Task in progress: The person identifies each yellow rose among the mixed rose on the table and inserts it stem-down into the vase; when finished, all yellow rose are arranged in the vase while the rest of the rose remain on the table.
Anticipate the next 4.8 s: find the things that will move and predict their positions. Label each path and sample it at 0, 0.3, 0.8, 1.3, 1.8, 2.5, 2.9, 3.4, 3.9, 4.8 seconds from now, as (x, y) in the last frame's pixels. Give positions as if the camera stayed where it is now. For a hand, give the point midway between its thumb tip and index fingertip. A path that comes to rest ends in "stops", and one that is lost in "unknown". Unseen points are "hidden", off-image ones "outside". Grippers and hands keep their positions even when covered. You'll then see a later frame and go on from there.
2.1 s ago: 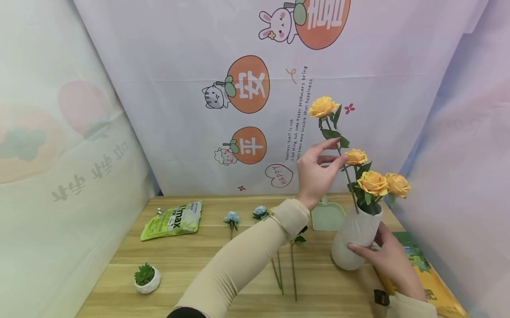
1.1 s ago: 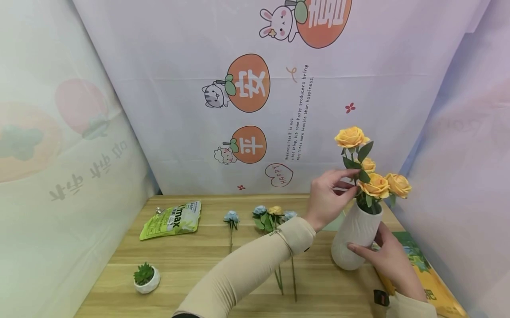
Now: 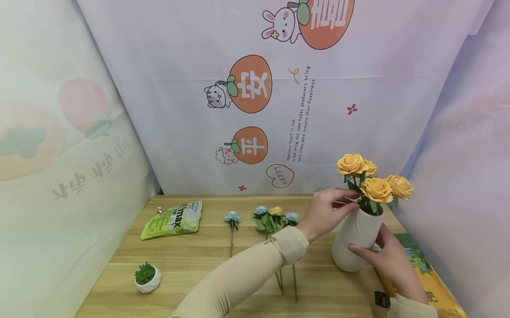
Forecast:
yellow rose: (277, 222) (277, 222) (277, 222) (277, 222) (277, 222) (277, 225) (278, 225) (277, 224) (279, 217) (295, 176)
left hand: (364, 200) (362, 201) (332, 204) (300, 216) (289, 226) (289, 235) (289, 238) (291, 245) (291, 235) (305, 192)

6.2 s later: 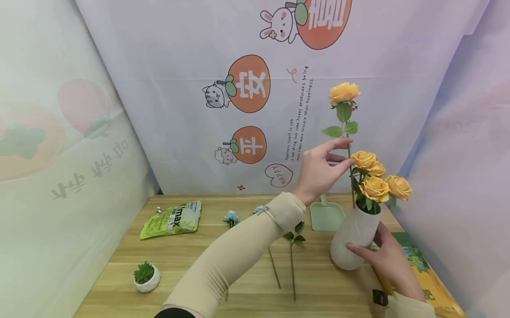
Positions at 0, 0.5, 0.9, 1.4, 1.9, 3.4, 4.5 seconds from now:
yellow rose: (347, 125) (351, 126) (354, 140) (348, 150) (345, 161) (350, 172) (350, 172)
left hand: (360, 151) (364, 153) (365, 167) (361, 179) (361, 193) (360, 194) (296, 200)

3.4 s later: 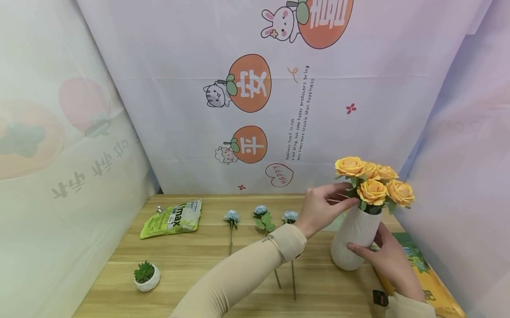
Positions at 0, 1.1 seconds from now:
left hand: (361, 194) (297, 200)

